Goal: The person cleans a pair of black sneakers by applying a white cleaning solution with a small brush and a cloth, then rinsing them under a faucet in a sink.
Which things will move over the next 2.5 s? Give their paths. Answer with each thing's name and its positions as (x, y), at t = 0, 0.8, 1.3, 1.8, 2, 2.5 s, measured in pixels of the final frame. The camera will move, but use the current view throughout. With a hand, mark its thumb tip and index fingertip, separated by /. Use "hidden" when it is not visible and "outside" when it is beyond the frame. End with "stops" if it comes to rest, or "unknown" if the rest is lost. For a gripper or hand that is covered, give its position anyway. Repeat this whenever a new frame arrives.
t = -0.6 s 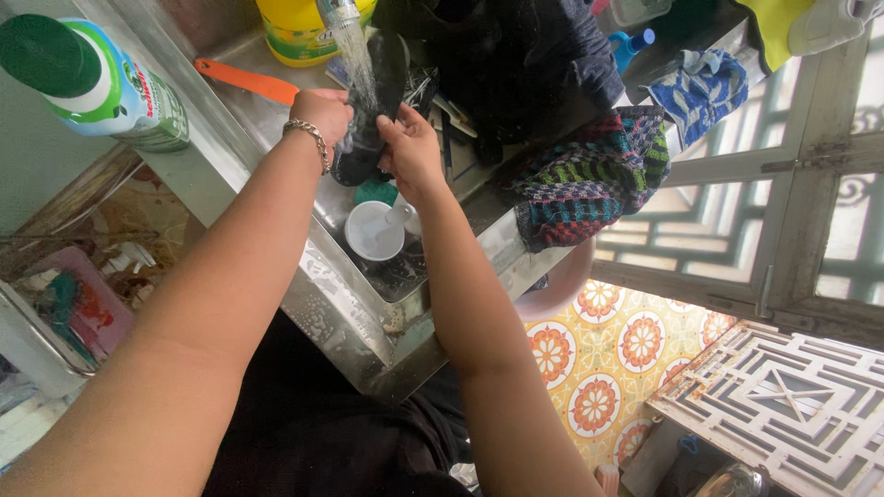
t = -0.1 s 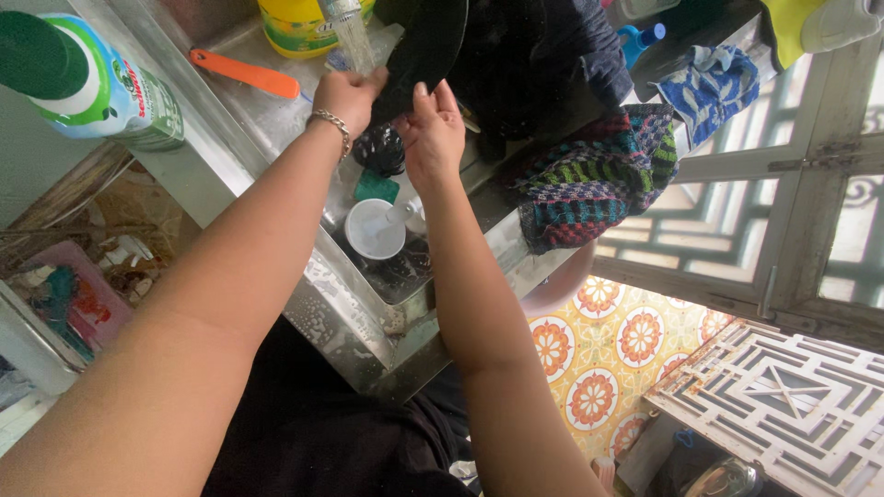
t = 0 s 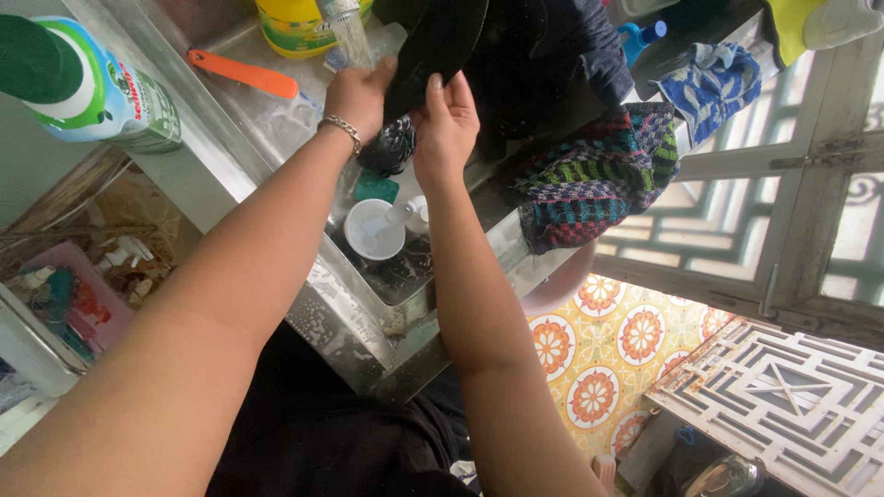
black insole: (434, 52) (502, 97) (488, 161) (471, 252) (455, 253) (444, 199)
black sneaker: (388, 144) (405, 109) (394, 131) (411, 140) (424, 144) (421, 136)
left hand: (389, 63)/(380, 95) (410, 119)/(375, 103) (367, 116)/(398, 126) (379, 142)/(407, 149) (391, 154)/(416, 150) (392, 153)/(414, 139)
right hand: (436, 80)/(436, 64) (514, 70)/(493, 82) (479, 141)/(481, 112) (443, 230)/(452, 257) (431, 197)/(436, 215) (441, 215)/(447, 216)

